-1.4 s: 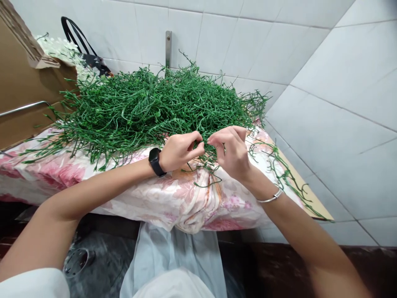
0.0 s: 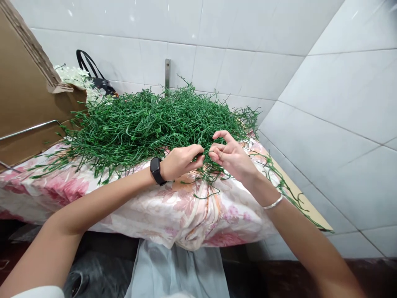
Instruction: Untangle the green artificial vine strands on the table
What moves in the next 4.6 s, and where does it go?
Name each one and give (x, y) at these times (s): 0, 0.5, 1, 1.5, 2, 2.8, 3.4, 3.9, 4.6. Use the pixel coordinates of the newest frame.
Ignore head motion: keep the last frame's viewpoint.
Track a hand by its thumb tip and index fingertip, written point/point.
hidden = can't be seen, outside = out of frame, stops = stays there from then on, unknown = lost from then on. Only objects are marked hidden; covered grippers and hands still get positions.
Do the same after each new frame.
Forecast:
green artificial vine strand: (208, 153) (211, 146) (276, 128) hidden hidden hidden hidden hidden hidden
left hand: (203, 156)/(202, 156) (205, 152)/(205, 152) (196, 152)/(195, 155) (196, 152)/(194, 149) (195, 150)/(194, 147) (199, 156)/(198, 153) (198, 152)/(198, 149) (196, 155)/(199, 150) (200, 158)/(203, 151)
right hand: (213, 150)/(216, 138) (220, 154)/(226, 135) (264, 127)/(277, 118) (230, 142)/(232, 127) (227, 141)/(226, 133) (226, 146)/(220, 142) (226, 144)/(222, 141) (213, 155)/(210, 148) (209, 156)/(211, 147)

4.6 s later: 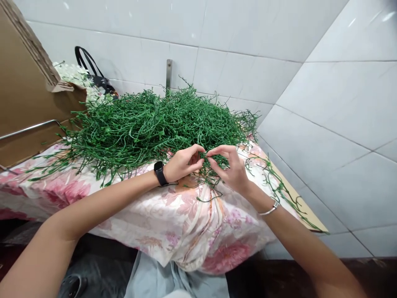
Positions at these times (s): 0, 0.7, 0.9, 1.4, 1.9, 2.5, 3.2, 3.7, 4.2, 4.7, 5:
left hand: (203, 162)/(205, 156) (202, 155)/(200, 154) (202, 158)/(199, 157) (201, 155)/(206, 149) (203, 159)/(205, 157) (202, 154)/(203, 147) (202, 153)/(202, 146) (205, 164)/(207, 155) (207, 162)/(205, 159) (203, 164)/(205, 162) (204, 165)/(205, 161)
right hand: (212, 160)/(214, 152) (210, 152)/(209, 140) (211, 154)/(208, 143) (222, 146)/(219, 132) (221, 145)/(223, 133) (228, 141)/(230, 130) (223, 151)/(222, 144) (210, 160)/(211, 156) (214, 158)/(211, 159) (212, 160)/(208, 162) (214, 159)/(211, 154)

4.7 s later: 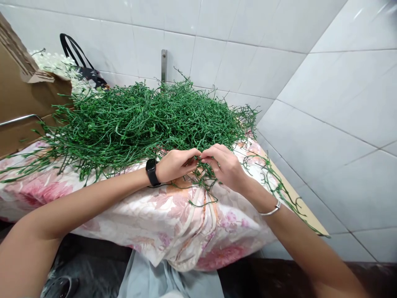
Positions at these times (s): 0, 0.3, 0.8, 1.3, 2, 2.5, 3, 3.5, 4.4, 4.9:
right hand: (207, 158)/(202, 160) (208, 156)/(205, 151) (210, 154)/(213, 150) (211, 152)/(222, 145) (211, 161)/(220, 144) (210, 153)/(222, 141) (209, 153)/(203, 143) (202, 163)/(203, 156) (206, 159)/(216, 148) (205, 151)/(220, 150)

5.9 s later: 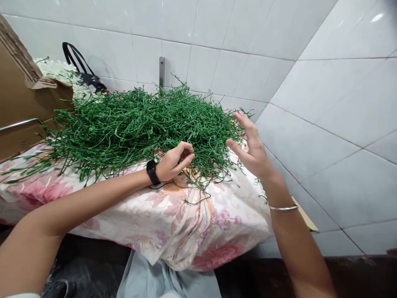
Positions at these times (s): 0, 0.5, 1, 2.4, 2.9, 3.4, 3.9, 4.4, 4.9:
left hand: (193, 157)/(192, 152) (190, 154)/(190, 148) (188, 153)/(190, 148) (188, 152)/(190, 148) (187, 152)/(190, 148) (201, 183)/(226, 196) (200, 181)/(224, 175) (200, 183)/(220, 177) (191, 148)/(189, 120)
right hand: (228, 142)/(237, 114) (208, 160)/(207, 132) (271, 123)/(241, 120) (240, 140)/(249, 113) (234, 142)/(240, 115) (241, 135)/(221, 115) (256, 128)/(221, 113) (239, 143)/(213, 130) (291, 121)/(271, 104)

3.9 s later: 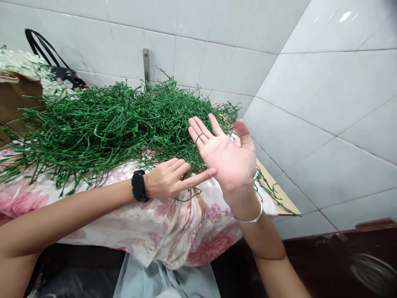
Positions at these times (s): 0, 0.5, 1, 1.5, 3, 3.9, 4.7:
left hand: (189, 176)/(211, 168) (188, 178)/(207, 171) (178, 143)/(175, 113) (178, 144)/(178, 118) (180, 149)/(181, 146) (184, 151)/(183, 148) (183, 146)/(180, 146)
right hand: (241, 118)/(206, 105) (225, 135)/(198, 123) (274, 109)/(254, 92) (187, 142)/(183, 135) (186, 152)/(184, 149) (187, 150)/(183, 142) (181, 155)/(179, 132)

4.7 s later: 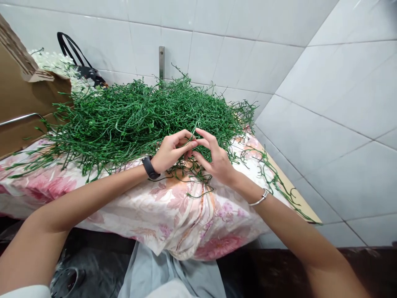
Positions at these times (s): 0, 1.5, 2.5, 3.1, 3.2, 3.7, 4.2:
green artificial vine strand: (192, 141) (182, 145) (187, 143) (184, 145) (184, 145) (187, 147) (191, 151)
left hand: (199, 144)/(196, 144) (190, 133)/(197, 129) (194, 139)/(196, 134) (197, 148)/(191, 145) (197, 149)/(191, 146) (199, 145)/(194, 147) (203, 152)/(201, 157)
right hand: (196, 153)/(197, 130) (224, 132)/(230, 112) (202, 147)/(205, 139) (203, 148)/(204, 137) (202, 149)/(201, 133) (201, 151)/(201, 136) (204, 147)/(207, 140)

